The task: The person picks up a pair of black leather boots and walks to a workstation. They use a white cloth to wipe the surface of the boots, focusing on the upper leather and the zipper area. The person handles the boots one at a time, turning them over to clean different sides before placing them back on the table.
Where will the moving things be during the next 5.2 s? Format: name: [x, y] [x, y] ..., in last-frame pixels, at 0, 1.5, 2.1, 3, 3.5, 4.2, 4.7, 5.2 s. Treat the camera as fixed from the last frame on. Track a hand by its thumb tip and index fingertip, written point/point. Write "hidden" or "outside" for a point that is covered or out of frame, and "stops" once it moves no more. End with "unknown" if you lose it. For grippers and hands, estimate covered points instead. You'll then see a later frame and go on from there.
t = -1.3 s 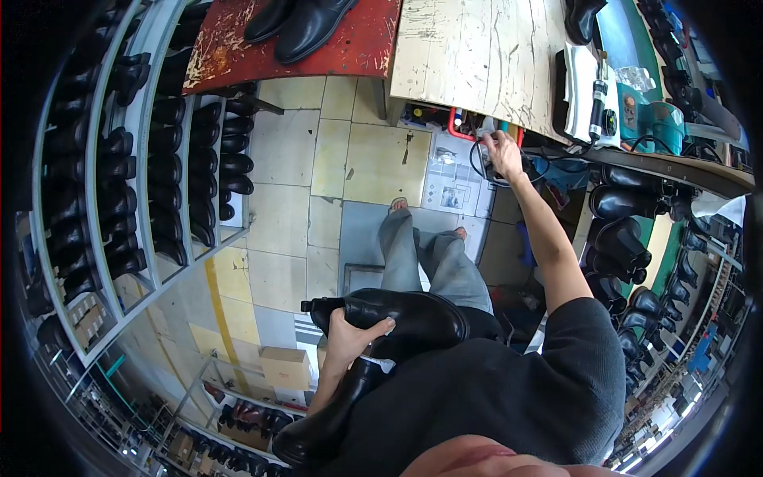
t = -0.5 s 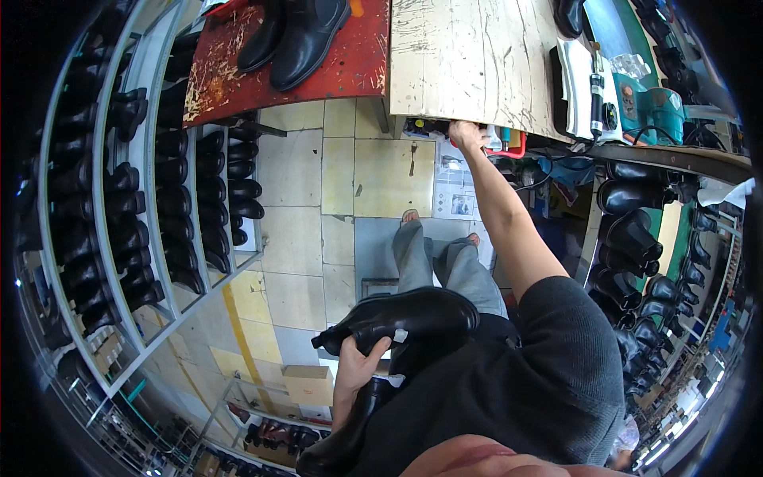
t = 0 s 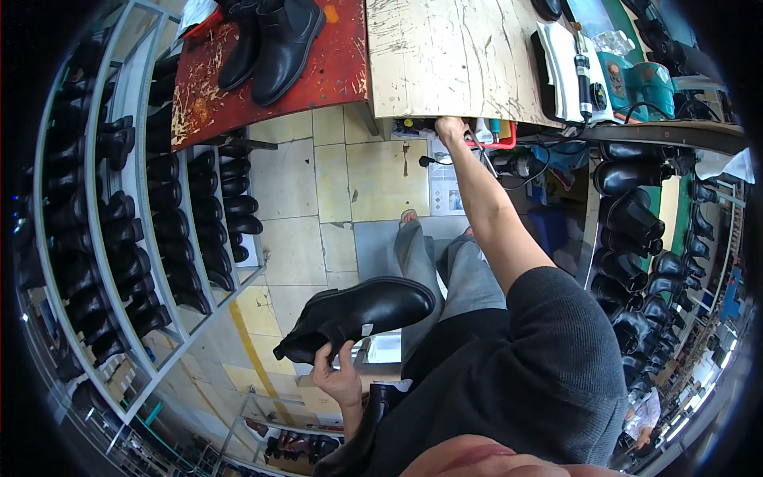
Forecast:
black ankle boot with small white sticker: [358, 316] [447, 343] [505, 351] [515, 362] [515, 360] [509, 348] [459, 344] [379, 336]
black ankle boot with white insert: [364, 435] [369, 440] [414, 447] [434, 450] [433, 449] [424, 446] [395, 448] [380, 449]
white marker pen: hidden [530, 191] [668, 226] [555, 325] [558, 322] [570, 275] [513, 161] hidden
blue marker cap: hidden [495, 217] [498, 285] [511, 290] [511, 289] [502, 299] [486, 159] hidden
left hand: [344, 342]/[337, 341] [423, 300]/[427, 285] [509, 297]/[492, 296] [516, 305]/[500, 311] [517, 305]/[500, 310] [510, 310]/[501, 297] [425, 318]/[416, 299] [329, 341]/[344, 337]
right hand: [438, 117]/[442, 111] [559, 174]/[542, 165] [678, 208]/[656, 212] [521, 340]/[523, 326] [523, 337]/[524, 322] [534, 301]/[535, 292] [503, 162]/[499, 154] [468, 125]/[459, 105]

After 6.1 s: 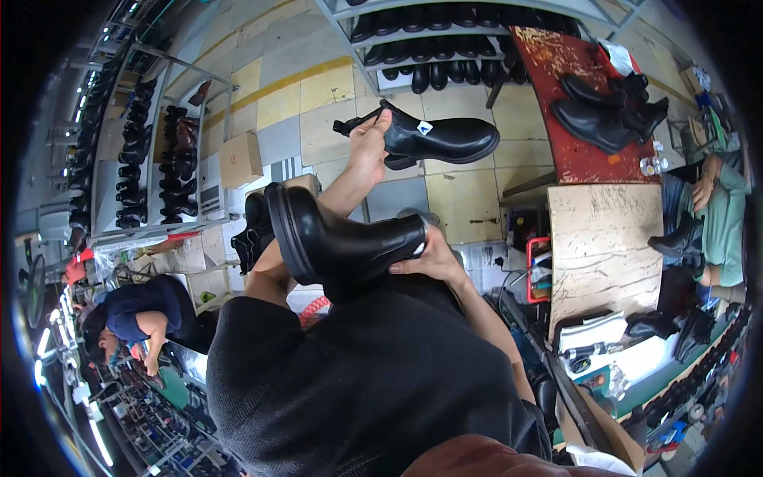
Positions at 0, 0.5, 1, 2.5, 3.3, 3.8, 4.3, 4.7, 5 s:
black ankle boot with small white sticker: [427, 138] [341, 78] [279, 74] outside outside outside hidden hidden hidden
black ankle boot with white insert: [340, 238] [453, 127] [341, 75] outside outside outside outside hidden hidden
left hand: [386, 109]/[395, 114] [306, 84]/[312, 83] [261, 91]/[265, 88] outside outside outside unknown
right hand: [391, 271]/[392, 232] [467, 166]/[486, 148] [349, 77]/[375, 44] outside outside outside unknown

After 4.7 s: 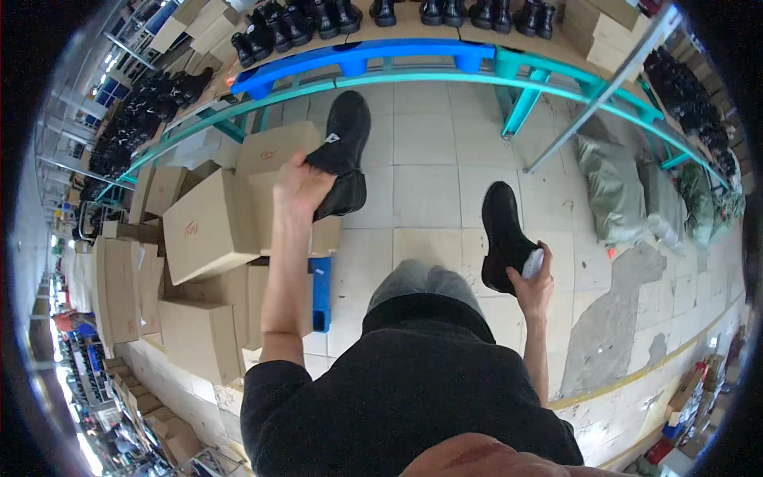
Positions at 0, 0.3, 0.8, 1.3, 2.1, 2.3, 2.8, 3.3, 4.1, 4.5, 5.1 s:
black ankle boot with small white sticker: [340, 153] [366, 55] [426, 16] [435, 14] [431, 21] [426, 25] [421, 28] [416, 30] [423, 24] [408, 26] outside
black ankle boot with white insert: [507, 242] [518, 102] [534, 22] [562, 6] [579, 25] [581, 27] [583, 32] [591, 45] [568, 28] [559, 14] outside
left hand: [304, 149]/[330, 141] [340, 37]/[368, 32] outside outside [423, 8]/[398, 1] [433, 25]/[407, 22] [429, 35]/[414, 31] [427, 40]/[410, 34] [439, 42]/[424, 38] [426, 43]/[401, 45] outside
right hand: [514, 271]/[544, 243] [531, 161]/[555, 136] [562, 70]/[573, 74] [570, 41]/[587, 50] [587, 53]/[584, 53] [594, 65]/[587, 55] [585, 64]/[580, 53] [591, 68]/[595, 74] [565, 62]/[573, 66] [594, 58]/[588, 61] outside/[548, 0]

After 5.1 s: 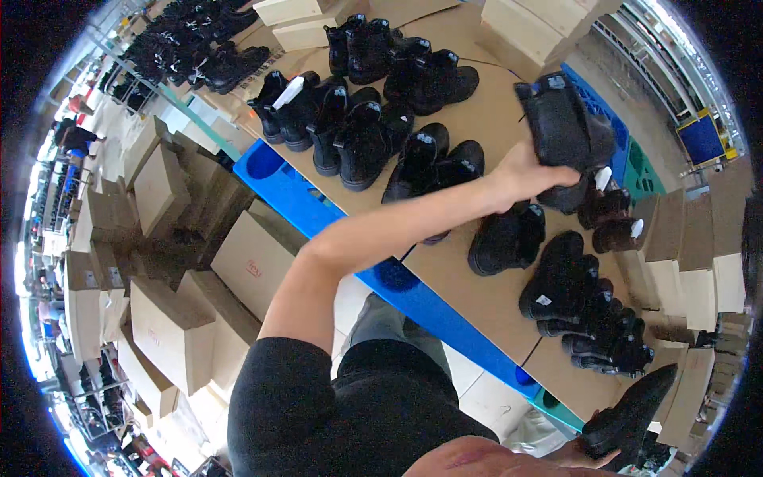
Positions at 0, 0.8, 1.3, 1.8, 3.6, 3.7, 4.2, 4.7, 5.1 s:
black ankle boot with small white sticker: [566, 137] [494, 95] [492, 103] stops
black ankle boot with white insert: [628, 420] [646, 322] [596, 199] [564, 140] [518, 123] stops
left hand: [574, 182]/[565, 162] [489, 127]/[483, 115] [357, 106]/[359, 71] [295, 130]/[243, 116] [315, 143]/[314, 128] [316, 143]/[313, 124] [327, 159]/[310, 128] [338, 171]/[313, 126] [337, 186]/[320, 146]
right hand: [613, 450]/[621, 431] [647, 370]/[647, 358] [625, 258]/[617, 244] [602, 160]/[592, 164] [564, 233]/[575, 228] [564, 251]/[573, 246] [549, 334]/[564, 325] [449, 393]/[463, 389] [410, 416]/[419, 414]

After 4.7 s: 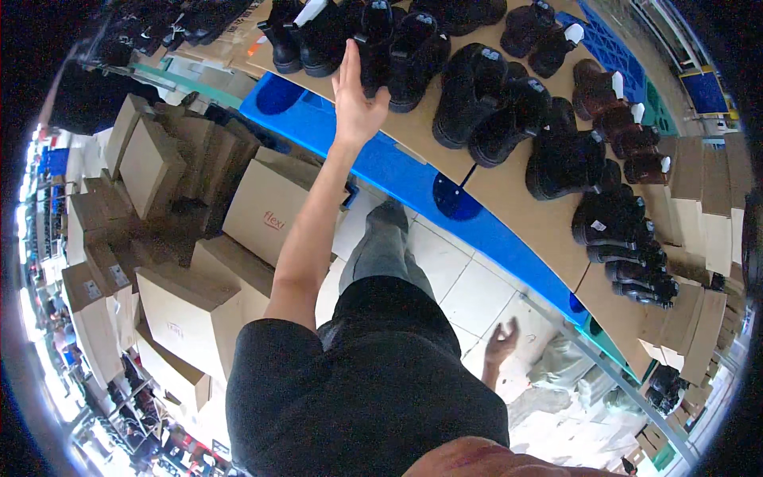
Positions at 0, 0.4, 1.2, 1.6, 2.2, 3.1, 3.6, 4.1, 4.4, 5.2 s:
left hand: [383, 92]/[351, 43] [389, 107]/[373, 60] [481, 156]/[476, 104] [545, 221]/[576, 188] [551, 208]/[571, 172] [457, 410]/[459, 400] [292, 476]/[293, 474] [282, 447]/[283, 446] [222, 456]/[224, 454] [221, 455]/[224, 454]
right hand: [500, 325]/[513, 319] [455, 353]/[462, 350] [445, 357]/[449, 356] [441, 354]/[443, 353] [367, 362]/[365, 362] [313, 390]/[309, 385] [272, 378]/[272, 373] [210, 406]/[210, 403] [197, 393]/[198, 391] [177, 440]/[178, 438]

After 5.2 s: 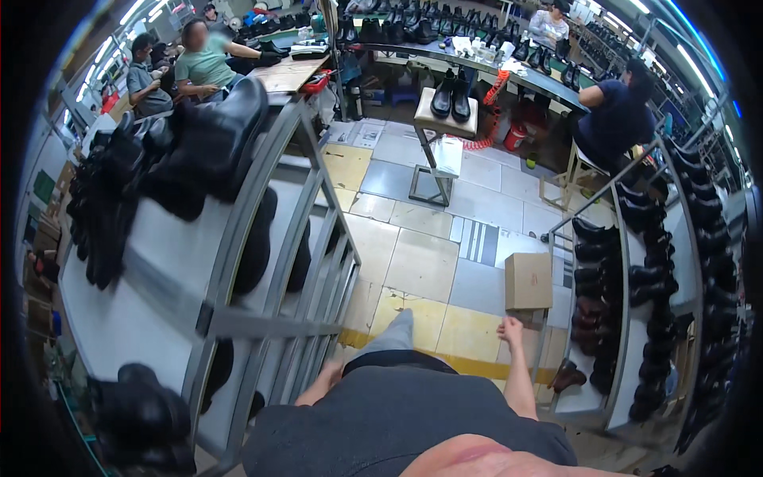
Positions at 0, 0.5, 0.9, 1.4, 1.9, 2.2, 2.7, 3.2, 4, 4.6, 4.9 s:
black leather Chelsea boot: hidden [414, 30] [414, 30] [414, 30] [414, 30] [416, 34] [415, 32] [417, 35] [427, 44] [432, 25] [425, 34]
black leather Chelsea boot: hidden [425, 33] [425, 33] [425, 33] [425, 33] [427, 33] [440, 37] [437, 35] [438, 37] [437, 17] [440, 30]
left hand: [343, 360]/[339, 364] [380, 167]/[379, 170] [329, 161]/[329, 168] [355, 55]/[355, 58] [409, 16]/[408, 17] [428, 29]/[418, 26] [418, 27]/[415, 26] [417, 29]/[422, 32] [408, 23]/[417, 36] [416, 11]/[424, 23] [417, 22]/[421, 35]
right hand: [505, 316]/[502, 320] [466, 185]/[467, 192] [402, 63]/[401, 63] [424, 52]/[420, 57] [428, 28]/[435, 34] [430, 33]/[432, 36] [448, 38]/[450, 39] [444, 35]/[445, 37] [449, 46]/[441, 52] unknown

